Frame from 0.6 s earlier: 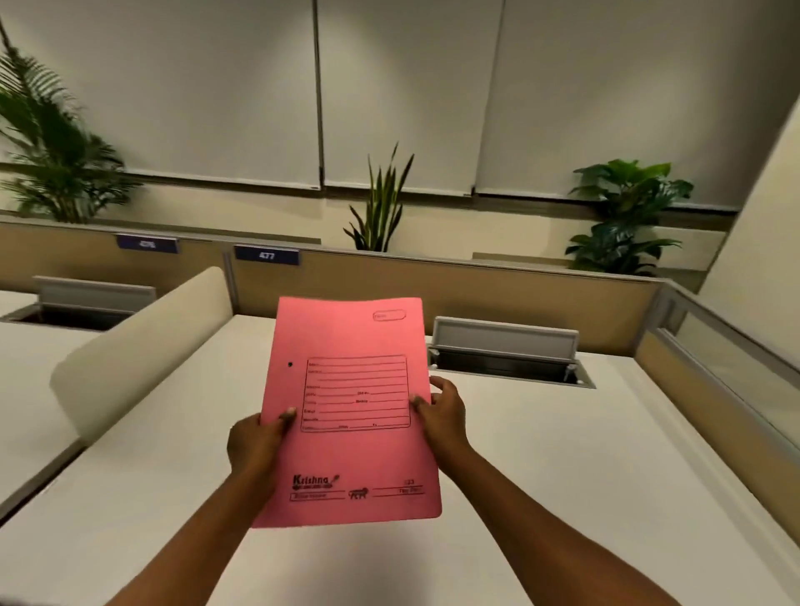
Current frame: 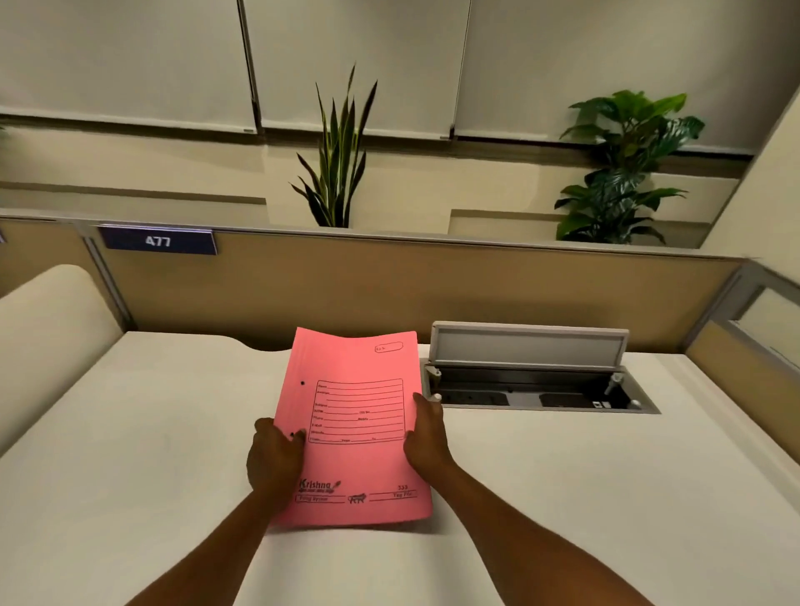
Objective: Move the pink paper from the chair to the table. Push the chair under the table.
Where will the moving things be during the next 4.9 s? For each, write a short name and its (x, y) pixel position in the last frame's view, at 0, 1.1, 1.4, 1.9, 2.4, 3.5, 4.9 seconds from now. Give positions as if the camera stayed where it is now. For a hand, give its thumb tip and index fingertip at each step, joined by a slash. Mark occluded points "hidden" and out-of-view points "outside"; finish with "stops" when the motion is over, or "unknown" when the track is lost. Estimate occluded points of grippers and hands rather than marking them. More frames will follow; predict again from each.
pink paper folder: (355, 427) (359, 399) (346, 406) stops
left hand: (302, 430)/(278, 431) (347, 402)/(323, 373) (349, 388)/(323, 345) (317, 433)/(202, 324) unknown
right hand: (405, 426)/(411, 398) (384, 397)/(406, 366) (372, 389)/(398, 342) (349, 413)/(394, 302) unknown

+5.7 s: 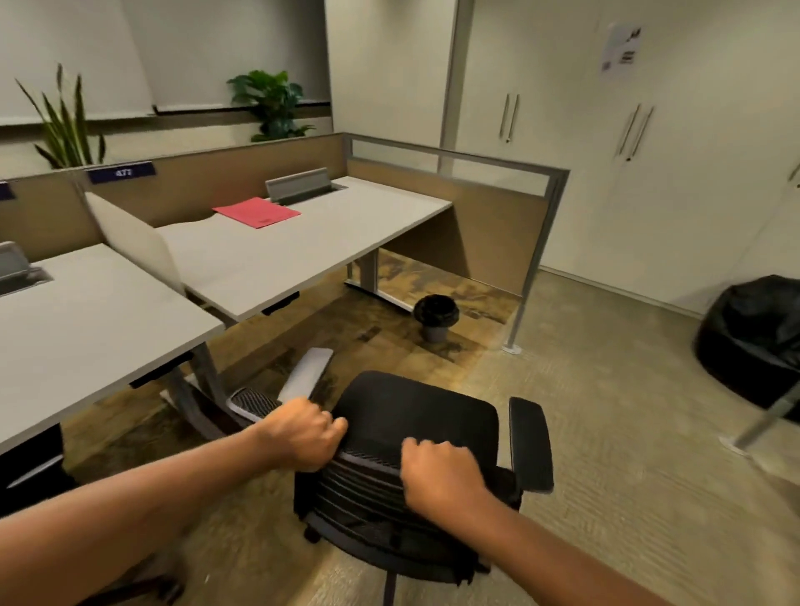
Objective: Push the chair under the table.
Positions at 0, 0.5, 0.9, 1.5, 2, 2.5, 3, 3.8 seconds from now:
black mesh-back office chair: (406, 469) (429, 424) (446, 385) (445, 338) (435, 305) (420, 278) (412, 271) (397, 264)
left hand: (327, 435)/(314, 437) (464, 397)/(459, 403) (483, 346)/(479, 353) (500, 285)/(496, 290) (486, 263)/(488, 256) (454, 234)/(459, 229) (431, 221)/(431, 221) (408, 217)/(405, 217)
right hand: (407, 469)/(411, 451) (533, 395)/(524, 389) (535, 345)/(525, 338) (529, 285)/(518, 278) (505, 248)/(493, 243) (471, 222)/(462, 221) (452, 217)/(443, 215) (433, 211)/(421, 210)

